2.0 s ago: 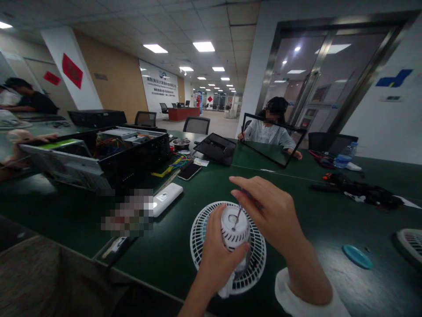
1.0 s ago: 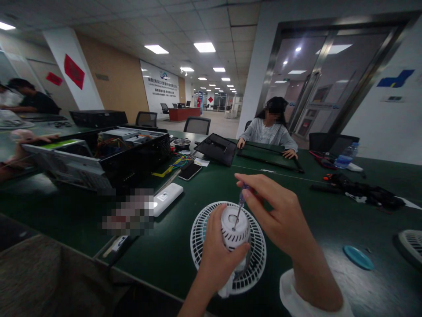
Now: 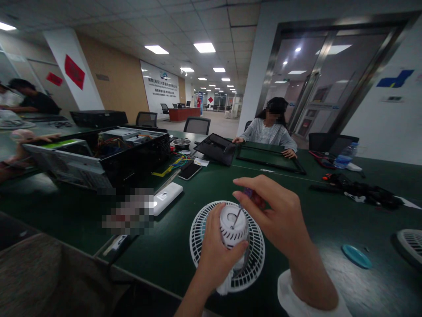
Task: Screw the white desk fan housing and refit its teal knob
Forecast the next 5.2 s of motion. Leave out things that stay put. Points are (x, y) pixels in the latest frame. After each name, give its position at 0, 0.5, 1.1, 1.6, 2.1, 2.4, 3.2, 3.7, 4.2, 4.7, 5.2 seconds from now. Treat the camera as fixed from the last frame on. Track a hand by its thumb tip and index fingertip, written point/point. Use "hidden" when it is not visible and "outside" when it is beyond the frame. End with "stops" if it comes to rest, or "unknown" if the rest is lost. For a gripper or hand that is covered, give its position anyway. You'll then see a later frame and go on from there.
right hand: (238, 193)/(232, 184) (237, 191)/(235, 182) (250, 194)/(233, 176) (251, 194)/(241, 187) (251, 192)/(237, 183) (238, 194)/(230, 183) (237, 191)/(232, 178) (242, 191)/(231, 173) (244, 196)/(229, 180) stops

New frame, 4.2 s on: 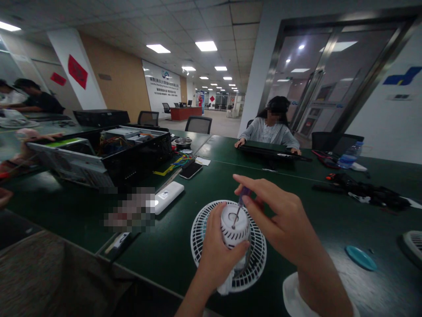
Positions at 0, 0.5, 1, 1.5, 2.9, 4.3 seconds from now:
right hand: (246, 196)/(231, 179) (244, 195)/(234, 183) (245, 195)/(234, 180) (241, 195)/(231, 182) (235, 196)/(233, 187) (237, 195)/(234, 186)

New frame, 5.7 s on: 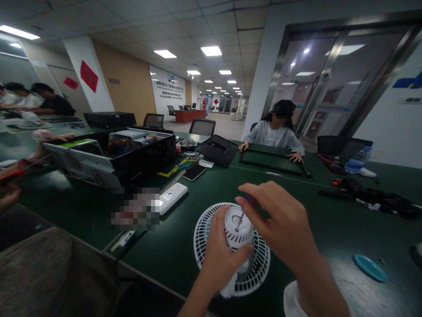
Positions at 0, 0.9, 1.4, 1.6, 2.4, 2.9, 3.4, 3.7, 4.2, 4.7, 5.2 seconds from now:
right hand: (241, 198)/(238, 192) (246, 200)/(237, 186) (243, 199)/(237, 187) (240, 198)/(236, 184) (247, 200)/(234, 187) (245, 196)/(239, 191) (240, 196)/(239, 190) (252, 201)/(233, 186) (249, 194)/(244, 187) (242, 196)/(240, 186) (241, 195)/(241, 187)

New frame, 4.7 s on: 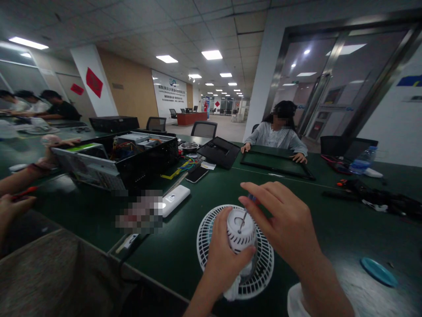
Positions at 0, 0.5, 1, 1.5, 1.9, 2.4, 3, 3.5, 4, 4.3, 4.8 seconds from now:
right hand: (244, 197)/(241, 188) (243, 196)/(242, 189) (245, 196)/(238, 185) (252, 196)/(238, 181) (249, 196)/(240, 182) (252, 197)/(240, 186) (251, 200)/(237, 184) (253, 199)/(238, 185) (251, 197)/(240, 183) (242, 197)/(241, 188) (246, 196)/(243, 192)

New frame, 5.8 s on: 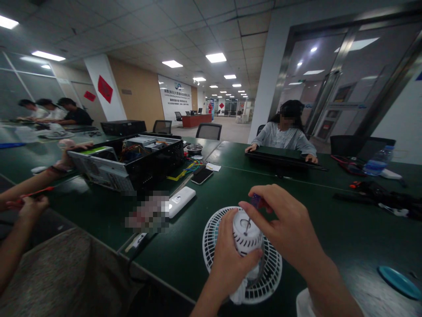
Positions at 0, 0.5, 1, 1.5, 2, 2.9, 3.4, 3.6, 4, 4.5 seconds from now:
small screwdriver with purple and red handle: (253, 209) (256, 210) (254, 210) (259, 206) (258, 207) (258, 210) (258, 211) (260, 210) (262, 207) (264, 210)
right hand: (245, 200)/(249, 200) (248, 201)/(244, 190) (247, 202)/(249, 195) (254, 197)/(254, 192) (255, 199)/(254, 191) (250, 201)/(251, 193) (251, 202)/(252, 200) (260, 206)/(252, 196) (259, 200)/(256, 193) (266, 205)/(256, 194)

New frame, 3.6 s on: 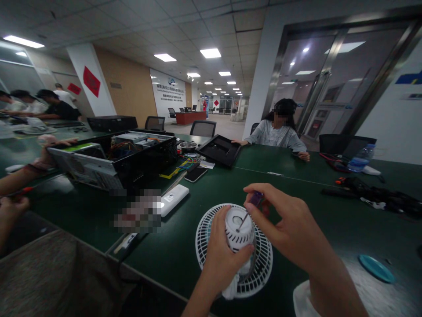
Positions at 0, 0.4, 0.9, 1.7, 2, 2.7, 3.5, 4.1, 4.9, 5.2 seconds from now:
small screwdriver with purple and red handle: (251, 207) (253, 204) (255, 206) (257, 207) (256, 209) (251, 219) (250, 220) (252, 218) (288, 197) (283, 188)
right hand: (251, 202)/(243, 193) (250, 196)/(248, 190) (257, 202)/(247, 191) (258, 202)/(249, 191) (257, 208)/(247, 194) (255, 223)/(235, 212) (255, 224)/(234, 212) (257, 218)/(239, 207) (286, 196)/(278, 175) (284, 190)/(285, 189)

